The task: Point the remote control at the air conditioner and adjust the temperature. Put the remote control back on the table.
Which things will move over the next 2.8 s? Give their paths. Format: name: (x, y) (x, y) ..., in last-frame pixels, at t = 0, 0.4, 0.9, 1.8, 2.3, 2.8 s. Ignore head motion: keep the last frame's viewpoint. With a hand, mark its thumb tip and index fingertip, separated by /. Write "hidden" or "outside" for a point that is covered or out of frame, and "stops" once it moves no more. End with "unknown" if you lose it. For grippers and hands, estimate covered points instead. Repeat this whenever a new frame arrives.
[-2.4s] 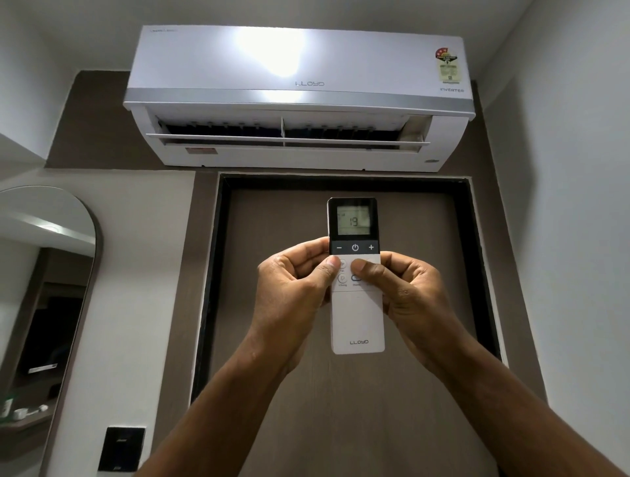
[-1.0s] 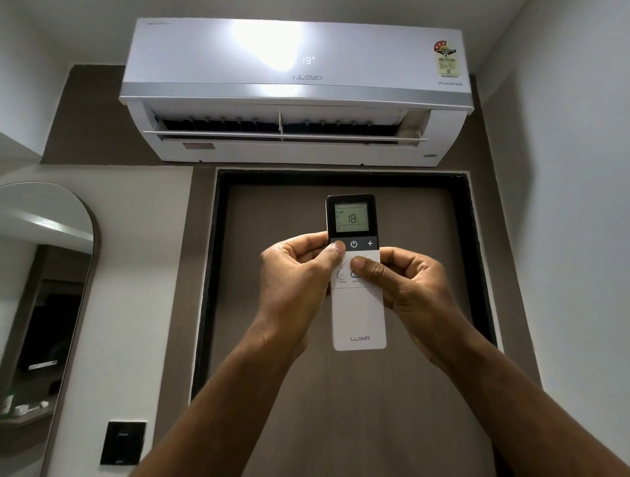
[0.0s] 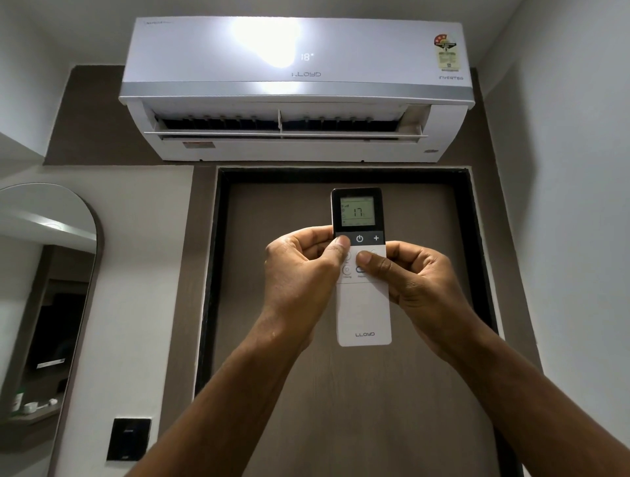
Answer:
white air conditioner remote: (361, 267) (362, 272) (365, 272) outside hidden hidden
left hand: (348, 237)/(350, 231) (348, 242)/(351, 238) (353, 248)/(359, 238) outside unknown
right hand: (370, 261)/(362, 255) (368, 269)/(359, 262) (374, 271)/(364, 262) outside unknown

